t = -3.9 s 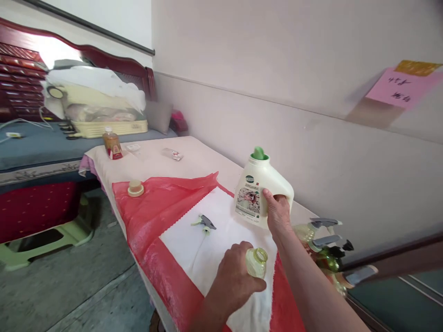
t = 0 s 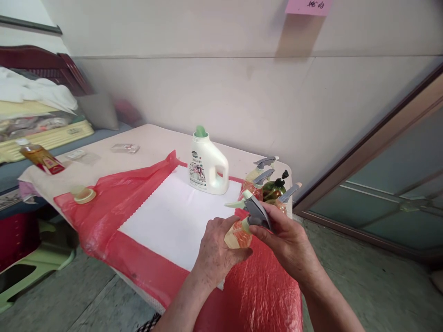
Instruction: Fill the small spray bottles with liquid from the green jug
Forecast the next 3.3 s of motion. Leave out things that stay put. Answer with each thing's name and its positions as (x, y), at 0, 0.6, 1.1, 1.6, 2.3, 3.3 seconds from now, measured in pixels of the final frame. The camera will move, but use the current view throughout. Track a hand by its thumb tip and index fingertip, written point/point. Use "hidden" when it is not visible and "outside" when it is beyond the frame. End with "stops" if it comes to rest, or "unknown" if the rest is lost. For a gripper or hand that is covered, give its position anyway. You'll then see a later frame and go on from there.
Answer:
left hand: (247, 251)/(242, 219) (246, 243)/(241, 219) (247, 241)/(238, 218) (246, 238)/(233, 214) (249, 240)/(240, 218) (241, 235)/(235, 217)
right hand: (250, 225)/(248, 206) (240, 223)/(239, 213) (238, 220)/(242, 214) (243, 220)/(239, 209) (242, 218)/(242, 214) (231, 223)/(237, 219)

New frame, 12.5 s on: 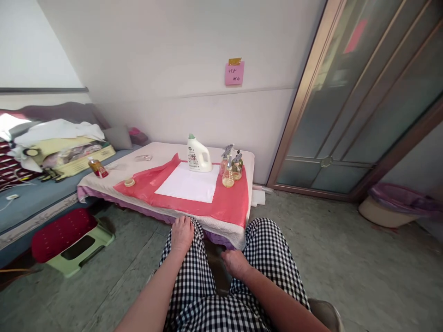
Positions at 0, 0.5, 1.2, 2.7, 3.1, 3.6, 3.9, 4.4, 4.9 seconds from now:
right hand: (222, 266)/(222, 257) (234, 247)/(235, 239) (244, 233)/(246, 227) unknown

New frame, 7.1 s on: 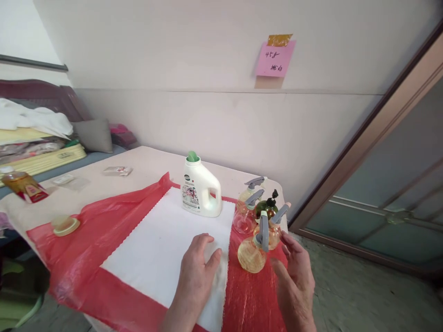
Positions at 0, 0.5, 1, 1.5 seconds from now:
left hand: (216, 249)/(216, 241) (216, 248)/(218, 251) (222, 253)/(222, 254) (220, 260)/(191, 222)

